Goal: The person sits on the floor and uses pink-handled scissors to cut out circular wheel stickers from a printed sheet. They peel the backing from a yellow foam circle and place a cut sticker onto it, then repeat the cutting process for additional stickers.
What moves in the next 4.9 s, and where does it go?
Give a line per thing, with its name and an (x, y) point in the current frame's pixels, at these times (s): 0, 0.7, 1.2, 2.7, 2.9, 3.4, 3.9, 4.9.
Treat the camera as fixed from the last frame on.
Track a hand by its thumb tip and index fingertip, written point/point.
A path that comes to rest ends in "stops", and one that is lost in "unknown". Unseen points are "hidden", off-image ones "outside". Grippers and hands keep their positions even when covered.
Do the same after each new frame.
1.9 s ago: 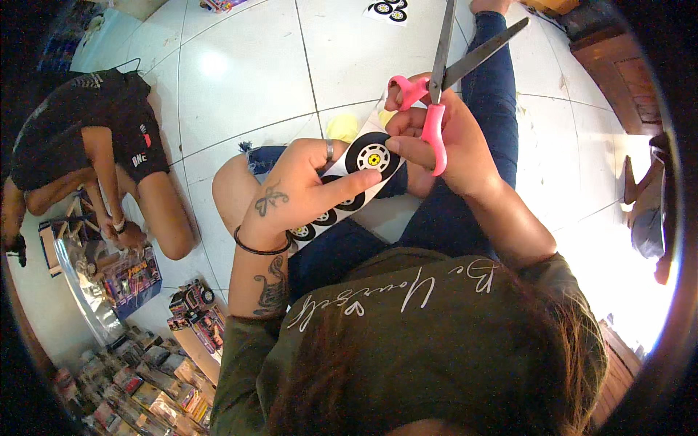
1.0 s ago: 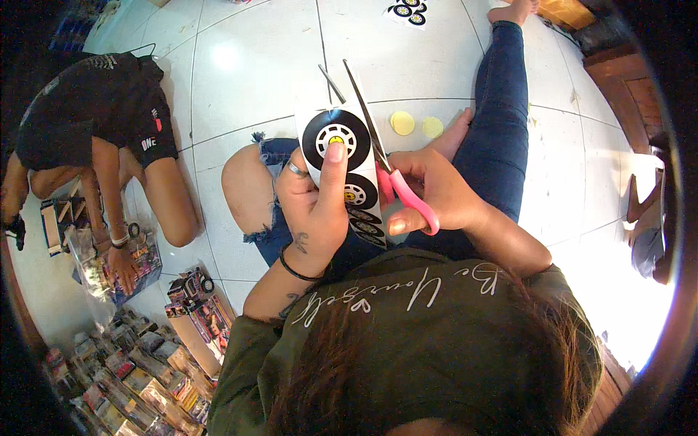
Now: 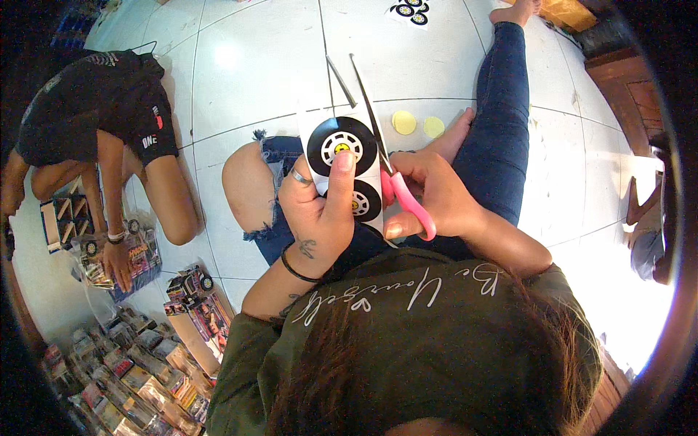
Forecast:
pink-handled scissors: (386, 166) (387, 173) (384, 176) (419, 59) (430, 68) (446, 111) (381, 172) (390, 173)
strip of wheel stickers: (352, 183) (345, 194) (334, 200) (338, 145) (356, 150) (249, 141) (279, 164) (282, 174)
left hand: (342, 155)/(349, 149) (344, 165)/(347, 153) (339, 172)/(345, 158) (338, 140)/(306, 131) (339, 182)/(354, 199) (309, 119)/(315, 121) (320, 149)/(330, 144) (335, 166)/(339, 153)
right hand: (376, 236)/(387, 203) (385, 243)/(393, 209) (386, 246)/(399, 210) (383, 127)/(374, 91) (386, 126)/(380, 84) (409, 167)/(422, 139) (383, 244)/(389, 209) (386, 245)/(397, 210)

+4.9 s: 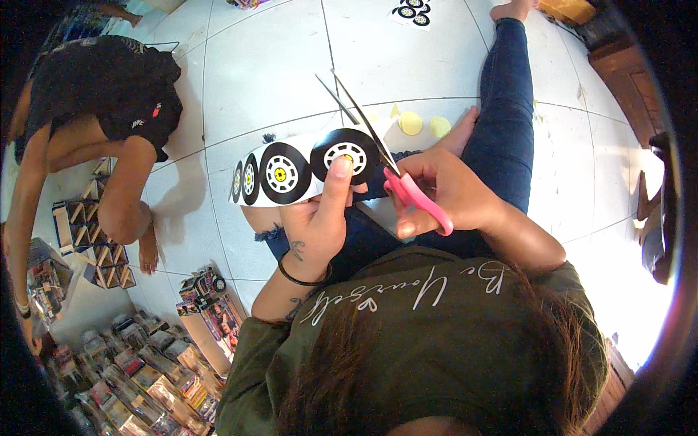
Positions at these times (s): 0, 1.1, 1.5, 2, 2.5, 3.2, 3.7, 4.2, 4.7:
pink-handled scissors: (394, 170) (408, 172) stops
strip of wheel stickers: (289, 172) (289, 168) (290, 167) (294, 161) (294, 162) (312, 126) (313, 124) (316, 123) (319, 123)
left hand: (339, 163)/(343, 151) (349, 175)/(353, 162) (351, 182)/(354, 163) (360, 180)/(357, 162) (361, 185)/(357, 175) (366, 171)/(351, 175) (367, 171)/(354, 173) stops
right hand: (391, 239)/(403, 206) (415, 235)/(445, 203) (420, 235)/(448, 200) (431, 233)/(446, 195) (429, 233)/(463, 196) (421, 231)/(431, 206) stops

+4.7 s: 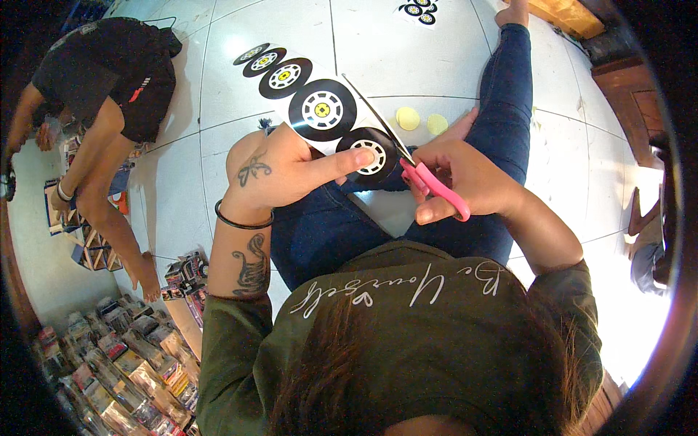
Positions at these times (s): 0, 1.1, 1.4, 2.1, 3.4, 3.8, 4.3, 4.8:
pink-handled scissors: (409, 160) (414, 155) (414, 154) (393, 146) (399, 152) (399, 152) (401, 153) (401, 144)
strip of wheel stickers: (318, 107) (332, 93) (338, 94) (370, 72) (386, 88) (394, 101) (399, 112) (400, 107)
left hand: (368, 155)/(352, 158) (377, 157)/(367, 147) (375, 164)/(365, 152) (344, 115)/(360, 121) (365, 132)/(362, 142) (368, 142)/(356, 162) (371, 147)/(354, 162) (353, 124)/(349, 132)
right hand: (411, 221)/(426, 198) (418, 215)/(440, 193) (418, 212)/(448, 191) (377, 196)/(400, 182) (398, 220)/(416, 190) (404, 217)/(430, 191) (409, 215)/(439, 188) (404, 203)/(426, 184)

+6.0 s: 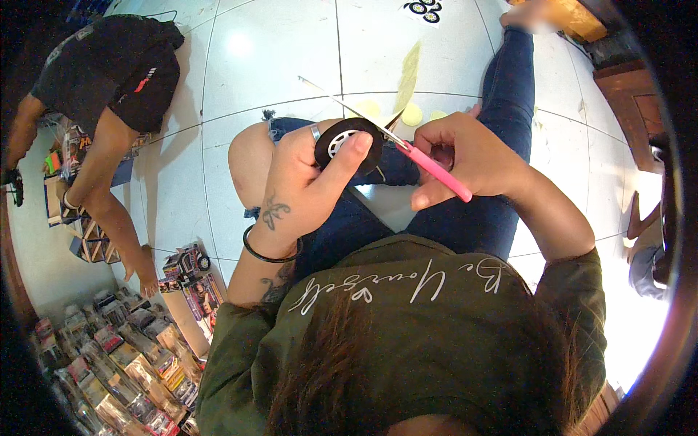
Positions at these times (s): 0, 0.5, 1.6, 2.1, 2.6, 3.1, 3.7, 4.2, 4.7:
pink-handled scissors: (400, 144) (401, 146) (410, 68) (431, 62) (417, 64) (385, 59) (404, 50) (433, 58) (417, 120)
strip of wheel stickers: (405, 93) (388, 116) (407, 164) (409, 153) (344, 95) (306, 134) (364, 144) (383, 122) (356, 156)
single round wheel sticker: (349, 148) (352, 155) (379, 111) hidden hidden hidden (391, 51) stops
left hand: (369, 135)/(364, 151) (375, 149)/(371, 160) (389, 108)/(386, 127) (390, 163)/(407, 139) (344, 93)/(335, 87) (274, 113)/(275, 109) (363, 125)/(365, 120) (378, 120)/(358, 109) (347, 106)/(358, 111)
right hand: (409, 207)/(436, 177) (416, 209)/(445, 168) (388, 107)/(386, 95) (417, 81)/(427, 79) (408, 86)/(422, 68) (382, 72)/(394, 61) (385, 84)/(383, 63) (386, 109)/(389, 74) (392, 173)/(401, 149)

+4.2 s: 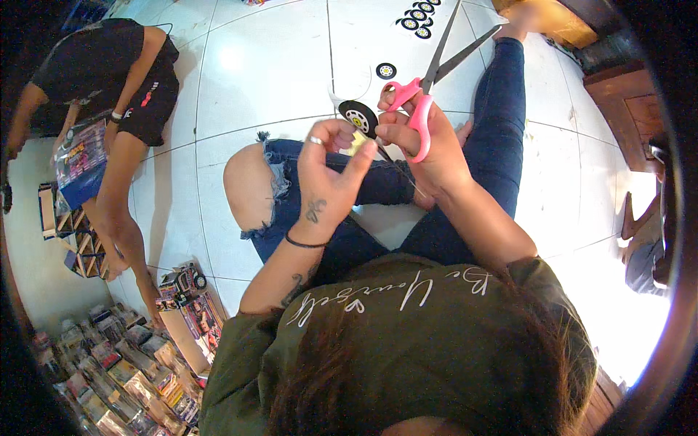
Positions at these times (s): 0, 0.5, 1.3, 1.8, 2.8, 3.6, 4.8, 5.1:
pink-handled scissors: (428, 83) (411, 145) (391, 179) (391, 178) (396, 182) (395, 183) (395, 82) (423, 72)
strip of wheel stickers: (378, 147) (352, 184) (361, 197) (357, 203) (341, 213) (330, 223) (322, 189) (333, 140)
left hand: (373, 145)/(353, 134) (343, 135)/(354, 138) (352, 154)/(363, 159) (355, 157)/(361, 165) (360, 175)/(361, 166) (359, 189)/(353, 180) (356, 174)/(333, 163) (358, 198)/(353, 208)
right hand: (381, 135)/(384, 98) (388, 198)/(396, 173) (380, 241)/(389, 216) (380, 240)/(392, 215) (391, 247)/(407, 222) (397, 245)/(426, 216) (375, 145)/(362, 113) (384, 127)/(377, 96)

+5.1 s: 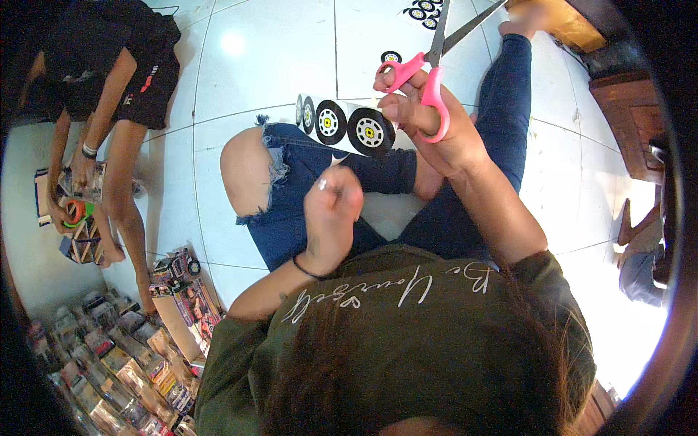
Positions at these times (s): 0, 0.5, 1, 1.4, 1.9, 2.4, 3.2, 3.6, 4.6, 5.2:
pink-handled scissors: (433, 59) (428, 133) (390, 179) (377, 159) (375, 160) (378, 160) (382, 159) (387, 161) (396, 161) (403, 158)
strip of wheel stickers: (336, 123) (266, 133) (243, 151) (265, 157) (268, 164) (258, 171) (246, 159) (248, 150) (268, 128) (278, 115)
left hand: (360, 185)/(353, 195) (316, 111)/(336, 132) (285, 122)/(302, 132) (319, 135)/(334, 142) (320, 139)/(334, 142) (318, 144)/(328, 150) (326, 153)/(332, 159) (330, 157)/(333, 167) (345, 162)/(338, 174) (343, 167)/(333, 161)
right hand: (390, 112)/(384, 81) (396, 196)/(407, 154) (386, 235)/(402, 221) (372, 227)/(384, 202) (364, 224)/(381, 206) (366, 223)/(389, 203) (377, 227)/(403, 201) (386, 227)/(416, 202) (404, 223)/(445, 193) (410, 217)/(452, 186)

